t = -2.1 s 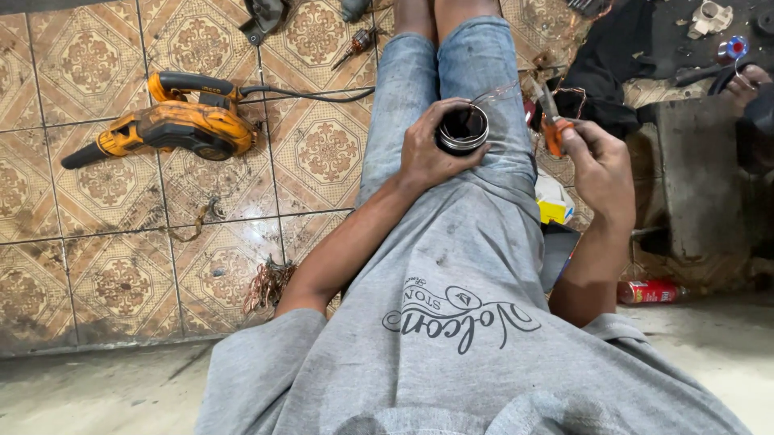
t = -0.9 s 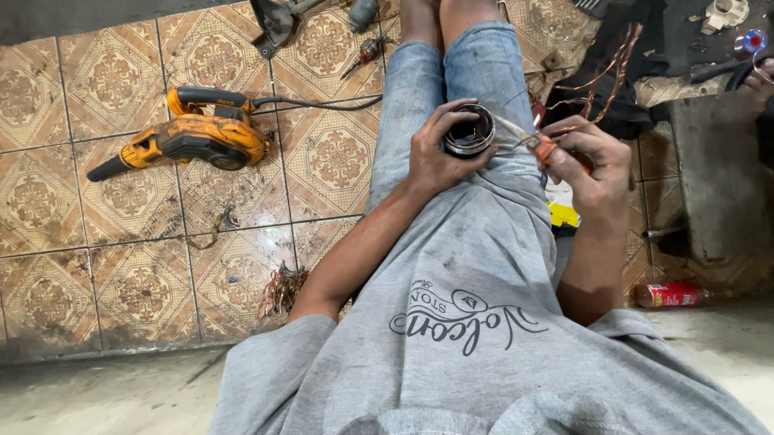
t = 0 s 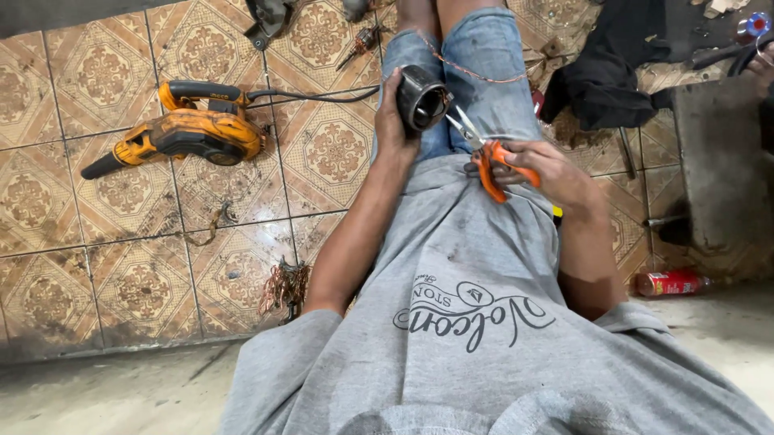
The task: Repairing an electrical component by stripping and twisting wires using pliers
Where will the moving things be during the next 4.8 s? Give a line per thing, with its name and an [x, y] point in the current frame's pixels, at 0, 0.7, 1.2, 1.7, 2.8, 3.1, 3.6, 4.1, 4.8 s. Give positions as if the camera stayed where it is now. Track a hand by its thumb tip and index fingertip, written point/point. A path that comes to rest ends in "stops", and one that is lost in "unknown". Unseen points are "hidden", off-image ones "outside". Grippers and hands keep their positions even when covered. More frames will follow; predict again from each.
orange-handled pliers: [486, 149] [464, 122] [459, 117] [460, 116] [449, 143] [457, 140] [456, 145] [468, 140] [455, 127]
black cylindrical motor housing: [422, 99] [426, 97] [428, 96] [420, 94] [397, 99] [393, 100] [396, 103] [398, 102] [412, 100]
strand of copper wire: [484, 79] [488, 78] [494, 76] [491, 76] [474, 87] [474, 88] [479, 88] [479, 88] [492, 111]
left hand: [396, 70]/[404, 73] [402, 73]/[406, 79] [409, 74]/[412, 77] [394, 69]/[405, 81] [361, 79]/[387, 77] [357, 80]/[386, 78] [362, 85]/[387, 73] [366, 84]/[393, 74] [388, 76]/[403, 71]
right hand: [518, 159]/[507, 155] [479, 125]/[475, 139] [468, 123]/[478, 138] [454, 121]/[465, 138] [453, 138]/[465, 161] [462, 140]/[485, 164] [451, 143]/[465, 169] [479, 134]/[500, 157] [460, 115]/[475, 138]

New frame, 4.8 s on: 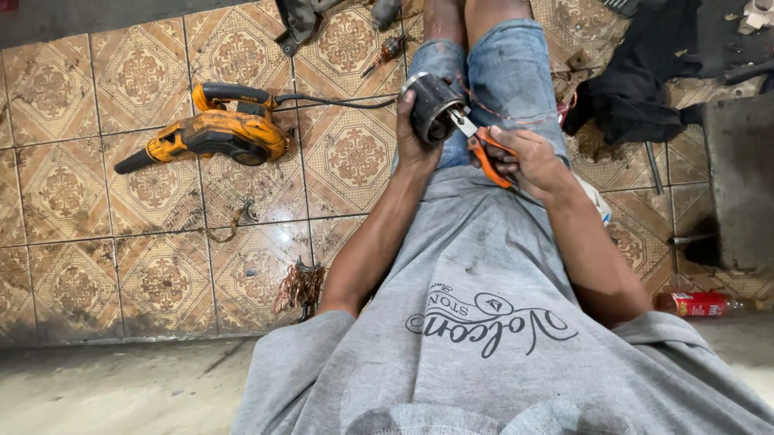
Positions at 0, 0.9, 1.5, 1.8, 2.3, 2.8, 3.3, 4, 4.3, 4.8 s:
orange-handled pliers: [476, 135] [535, 132] [550, 125] [547, 138] [539, 125] [657, 70] [641, 127] [574, 153] [575, 97] [509, 167]
black cylindrical motor housing: [435, 108] [464, 121] [486, 138] [486, 139] [488, 140] [501, 150] [491, 140] [467, 122] [466, 124] [440, 111]
strand of copper wire: [514, 121] [498, 63] [517, 75] [508, 70] [511, 71] [610, 89] [674, 53] [599, 68] [598, 40] [485, 82]
left hand: [413, 84]/[428, 79] [495, 139]/[458, 87] [512, 164]/[484, 99] [513, 164]/[485, 99] [513, 166]/[487, 101] [525, 184]/[506, 114] [517, 164]/[499, 118] [498, 135]/[479, 113] [492, 131]/[474, 116] [422, 86]/[429, 86]
right hand: [482, 124]/[495, 146] [546, 141]/[536, 146] [567, 127]/[559, 141] [549, 143]/[552, 155] [544, 126]/[536, 137] [685, 80]/[654, 82] [664, 149]/[673, 133] [585, 168]/[566, 165] [595, 98]/[568, 107] [538, 174]/[529, 168]

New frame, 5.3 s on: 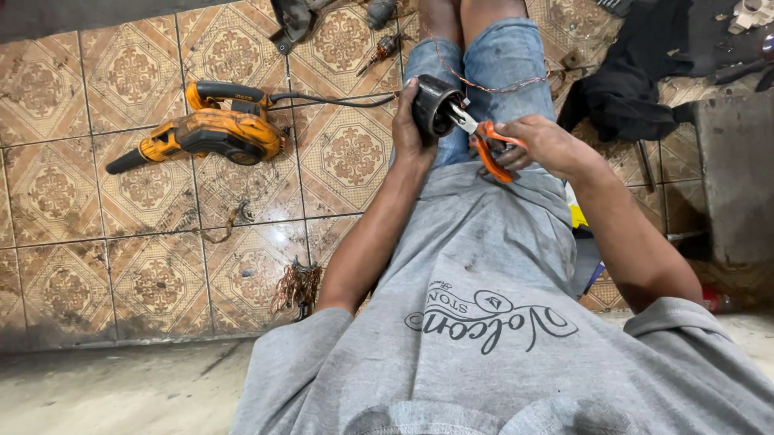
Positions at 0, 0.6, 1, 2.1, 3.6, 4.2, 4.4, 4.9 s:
orange-handled pliers: [479, 133] [472, 126] [473, 148] [477, 145] [466, 145] [470, 139] [473, 132] [466, 127]
black cylindrical motor housing: [437, 106] [436, 106] [421, 109] [422, 106] [420, 106] [423, 107] stops
left hand: [415, 82]/[420, 83] [412, 83]/[418, 86] [390, 86]/[415, 85] [393, 87]/[417, 79] [393, 88]/[417, 79] [401, 89]/[416, 79] [412, 90]/[424, 78] [408, 89]/[431, 79]
right hand: [497, 129]/[479, 142] [470, 129]/[481, 150] [470, 164]/[492, 161] [479, 150]/[490, 170] [474, 147]/[458, 162] [474, 141]/[489, 166] [472, 136]/[496, 160] [465, 132]/[486, 149]

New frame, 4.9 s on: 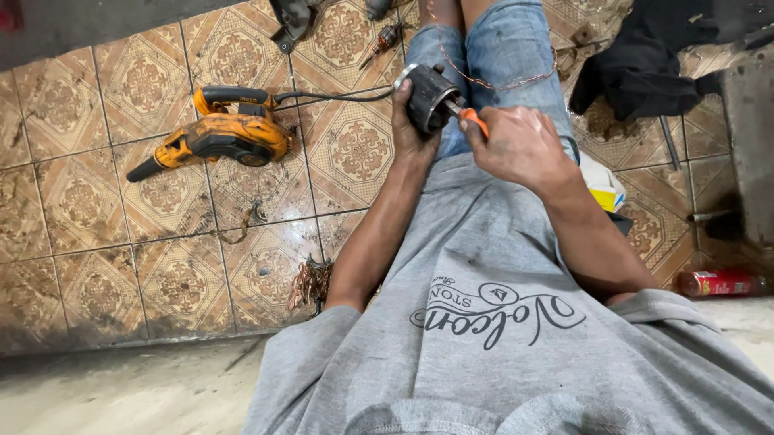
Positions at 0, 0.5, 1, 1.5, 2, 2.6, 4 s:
orange-handled pliers: [467, 116] [505, 138] [533, 115] [535, 113] [525, 117] [609, 68] [568, 125]
black cylindrical motor housing: [429, 99] [426, 101] [486, 126] [484, 124] [485, 124] [496, 134] [477, 120]
strand of copper wire: [505, 86] [503, 87] [462, 46] [483, 44] [477, 49] [551, 58] [515, 36]
left hand: [407, 81]/[430, 68] [402, 84]/[422, 68] [516, 149]/[476, 94] [512, 147]/[475, 89] [513, 147]/[477, 89] [519, 163]/[490, 95] [510, 136]/[485, 108]
right hand: [465, 122]/[489, 138] [502, 143]/[528, 162] [535, 124]/[557, 132] [536, 125]/[554, 127] [527, 128]/[531, 120] [627, 74]/[607, 80] [589, 135]/[556, 136]

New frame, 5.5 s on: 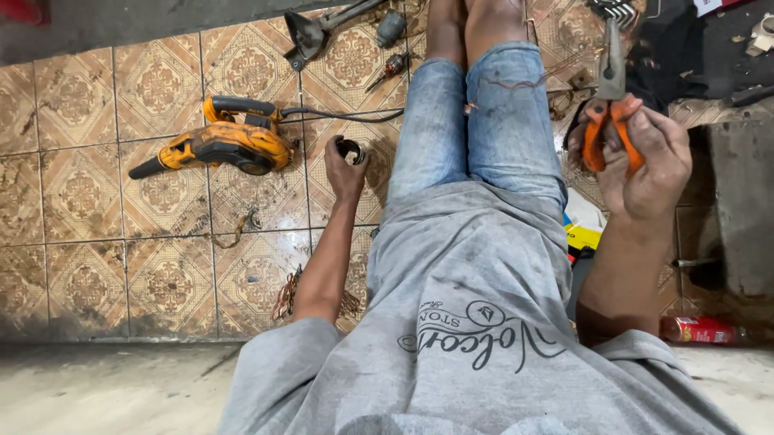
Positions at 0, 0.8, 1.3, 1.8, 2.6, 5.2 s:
orange-handled pliers: [611, 106] [585, 95] [625, 99] [591, 123] hidden hidden
strand of copper wire: [510, 83] [506, 71] [517, 48] [529, 71] [636, 117] outside
left hand: [370, 152]/[340, 136] [473, 97]/[474, 129] [517, 136]/[520, 161] [485, 93]/[490, 120] [599, 103]/[588, 138] outside
right hand: [639, 118]/[621, 107] [608, 106]/[585, 103] [643, 109]/[627, 100] [591, 126]/[585, 132] [591, 120]/[604, 67] outside

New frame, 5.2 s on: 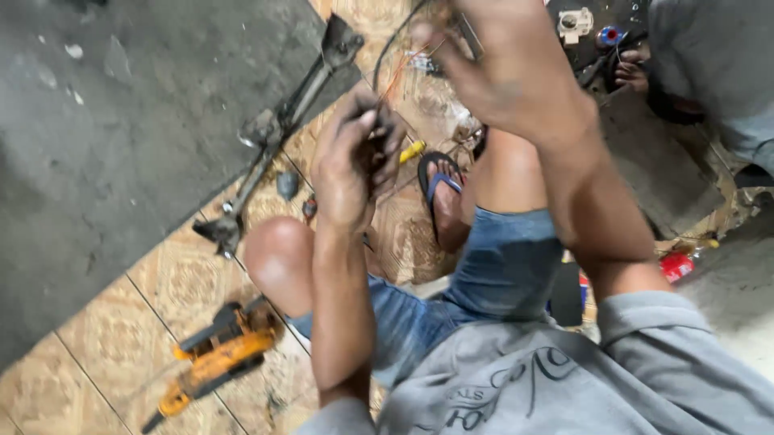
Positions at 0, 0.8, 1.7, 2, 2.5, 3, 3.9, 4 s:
strand of copper wire: [393, 85] [383, 101] [423, 94] [415, 100] [408, 122] [397, 112] [387, 75] [381, 78]
left hand: [375, 113]/[378, 124] [360, 79]/[371, 117] [420, 128]/[431, 138] [409, 113]/[418, 134] [417, 144]/[427, 142] [404, 119]/[419, 139] [377, 99]/[401, 145] [366, 97]/[392, 142]
right hand: [421, 25]/[433, 28] [402, 95]/[394, 60] [421, 42]/[427, 63] [405, 58]/[400, 70] [394, 100]/[398, 104] [391, 93]/[397, 91] [391, 52]/[388, 48] [387, 55]/[386, 49]

